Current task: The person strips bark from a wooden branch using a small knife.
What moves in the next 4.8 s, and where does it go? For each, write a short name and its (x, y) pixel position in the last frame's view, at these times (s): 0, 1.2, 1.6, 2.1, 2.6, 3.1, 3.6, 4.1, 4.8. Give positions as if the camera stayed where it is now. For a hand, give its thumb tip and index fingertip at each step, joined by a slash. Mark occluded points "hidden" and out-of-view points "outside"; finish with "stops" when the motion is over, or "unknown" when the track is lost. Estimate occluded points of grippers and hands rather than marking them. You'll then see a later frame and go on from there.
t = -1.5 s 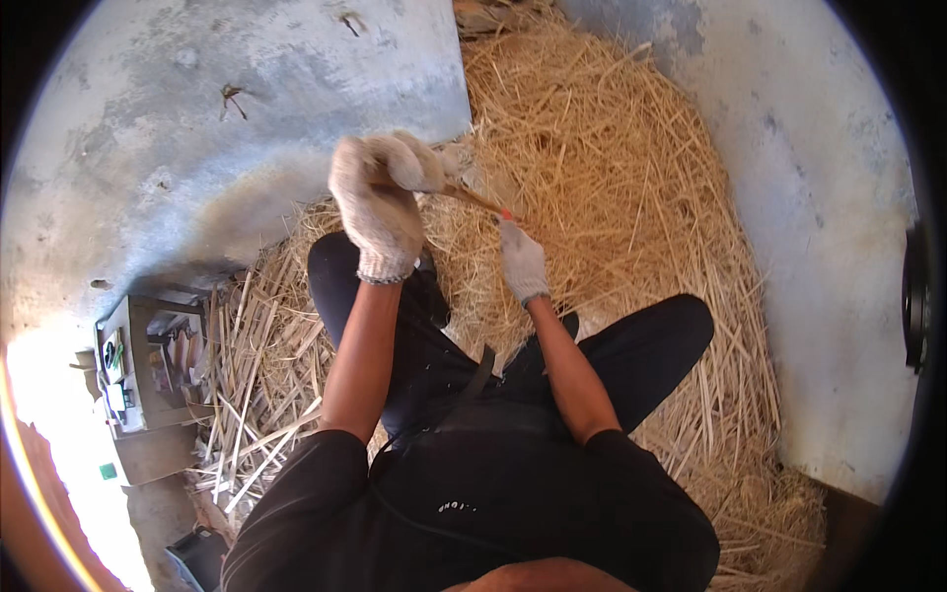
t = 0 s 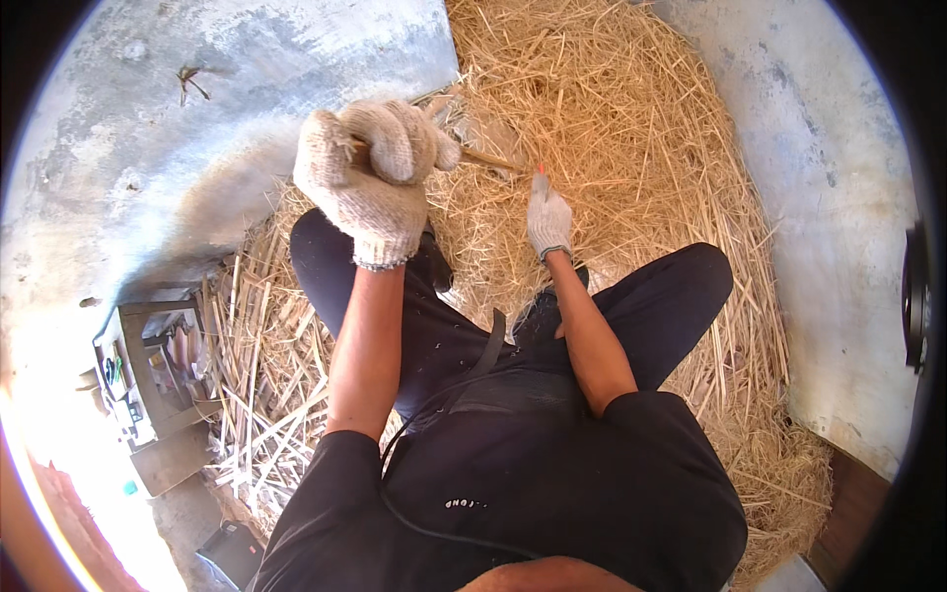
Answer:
thin wooden stick: (471, 155) (427, 134) (433, 169) (464, 170) (482, 165) (506, 165) (502, 163) (485, 157) (502, 153)
small red-handled knife: (540, 170) (480, 160) (488, 164) (489, 158) (528, 217) (523, 178) (506, 170) (511, 156) (499, 159)
left hand: (303, 121)/(398, 165) (279, 82)/(330, 138) (278, 114)/(331, 164) (315, 91)/(370, 149) (311, 89)/(375, 140) (327, 103)/(406, 159) (322, 101)/(399, 161) (328, 88)/(377, 131) (321, 105)/(406, 166)
right hand: (536, 177)/(531, 205) (479, 176)/(485, 184) (480, 177)/(490, 188) (492, 177)/(498, 185) (519, 202)/(530, 196) (513, 185)/(523, 200) (501, 185)/(502, 191) (513, 173)/(505, 186) (510, 178)/(498, 194)

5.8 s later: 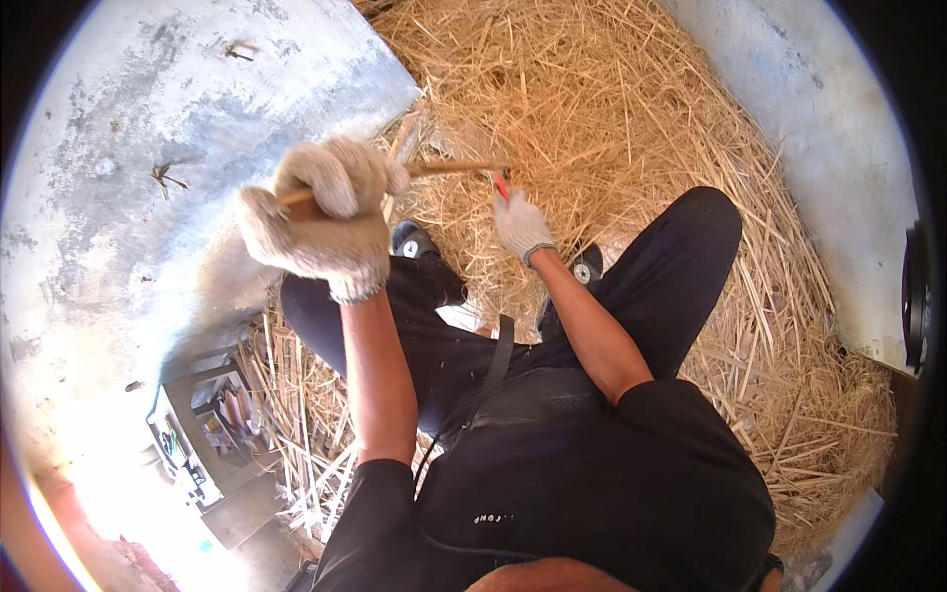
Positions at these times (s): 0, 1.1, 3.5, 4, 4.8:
thin wooden stick: (425, 169) (426, 176) (398, 174) (400, 171) (449, 162)
small red-handled knife: (502, 185) (505, 181) (455, 183) (469, 174) (516, 178)
left hand: (228, 192)/(340, 200) (234, 205)/(342, 207) (229, 204)/(323, 240) (225, 203)/(305, 239) (261, 203)/(367, 245)
right hand: (503, 198)/(513, 194) (504, 193)/(516, 191) (465, 207)/(476, 211) (468, 197)/(482, 205) (515, 193)/(523, 206)

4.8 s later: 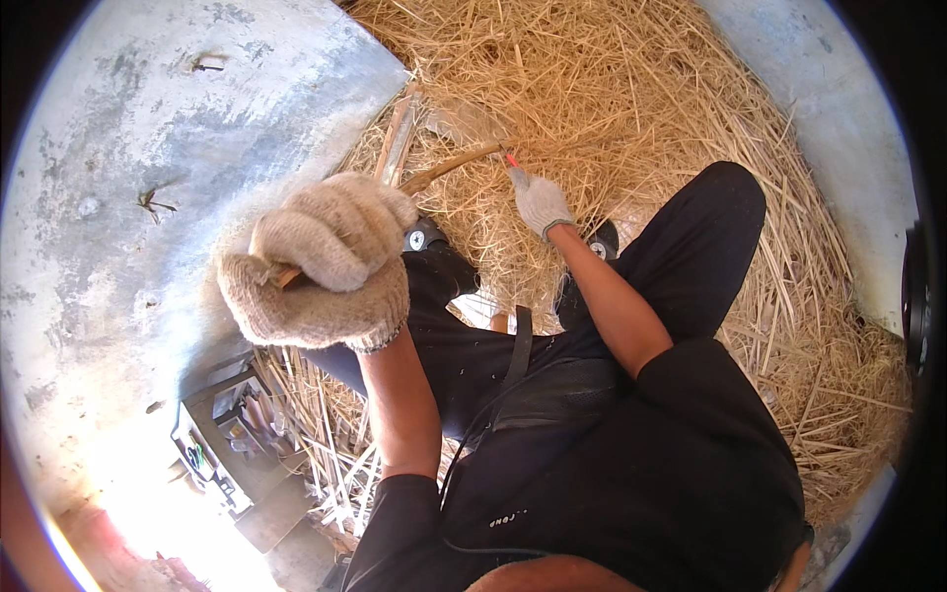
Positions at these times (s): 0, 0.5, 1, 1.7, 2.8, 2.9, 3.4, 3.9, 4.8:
thin wooden stick: (422, 179) (393, 186) (396, 175) (404, 179) (394, 200) (388, 199) (416, 202) (405, 163) (361, 190)
small red-handled knife: (511, 160) (466, 166) (470, 163) (511, 162) (510, 139) (518, 117) (519, 124) (503, 133) (502, 124)
left hand: (221, 268)/(345, 288) (204, 274)/(315, 291) (193, 258)/(302, 269) (196, 258)/(308, 266) (199, 273)/(306, 267) (197, 277)/(302, 268) (224, 261)/(338, 268) (193, 204)/(310, 209) (184, 256)/(267, 217)
right hand: (511, 176)/(521, 187) (484, 175)/(494, 209) (485, 172)/(493, 190) (514, 168)/(520, 194) (518, 148)/(516, 173) (515, 144)/(522, 149) (517, 145)/(523, 163) (505, 160)/(516, 173) (499, 150)/(508, 156)

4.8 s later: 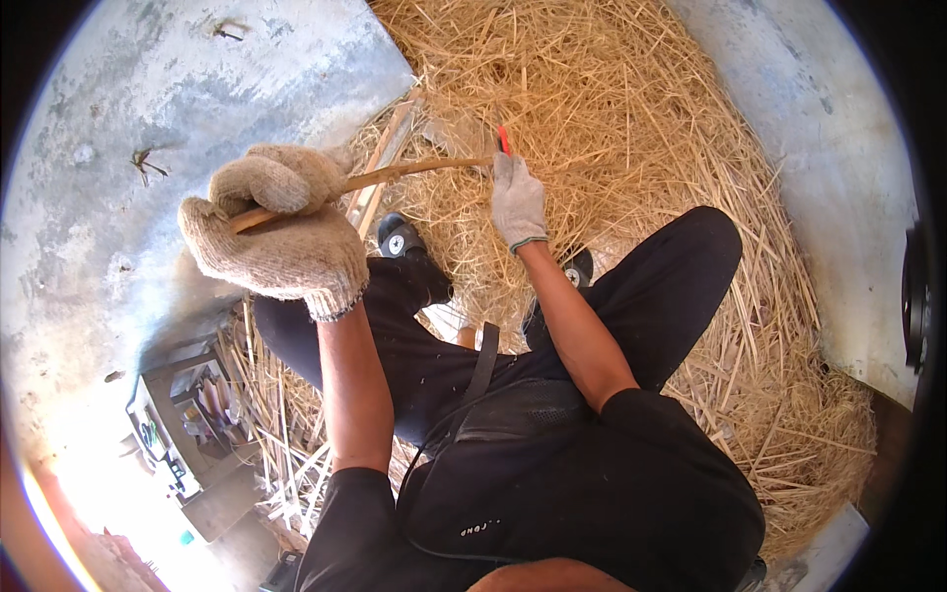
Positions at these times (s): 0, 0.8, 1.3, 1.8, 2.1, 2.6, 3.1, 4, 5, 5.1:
thin wooden stick: (373, 178) (383, 175) (396, 197) (407, 193) (388, 193) (381, 183) (374, 190) (367, 191) (376, 178) (370, 179)
small red-handled knife: (503, 139) (454, 185) (430, 215) (465, 183) (437, 191) (446, 187) (446, 181) (459, 194) (446, 175) (447, 183)
left hand: (181, 210)/(275, 187) (197, 272)/(251, 163) (200, 228)/(290, 243) (288, 168)/(298, 196) (256, 158)/(287, 187) (208, 187)/(267, 215) (237, 160)/(270, 188) (215, 164)/(263, 197) (229, 133)/(285, 153) (230, 137)/(279, 149)
right hand: (496, 164)/(503, 171) (460, 215)/(453, 234) (437, 238)/(446, 244) (461, 208)/(472, 211) (446, 213)/(454, 205) (447, 208)/(455, 213) (445, 200)/(463, 209) (476, 194)/(486, 241) (449, 199)/(453, 224) (447, 208)/(453, 229)

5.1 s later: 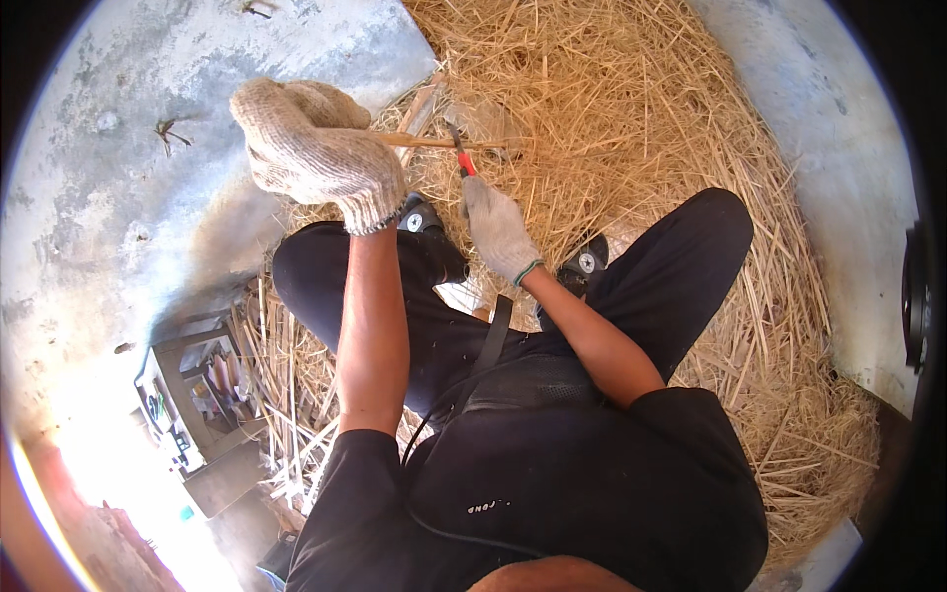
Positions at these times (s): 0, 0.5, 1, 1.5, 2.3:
thin wooden stick: (395, 139) (405, 122) (405, 130) (412, 151) (434, 150)
small red-handled knife: (466, 161) (515, 192) (502, 140) (475, 172) (488, 158)
left hand: (265, 94)/(309, 109) (313, 64)/(320, 89) (251, 93)/(310, 120) (263, 141)/(308, 174) (326, 110)/(355, 134)
right hand: (465, 184)/(471, 207) (510, 199)/(521, 207) (504, 158)/(502, 167) (474, 190)/(486, 195) (502, 169)/(503, 210)

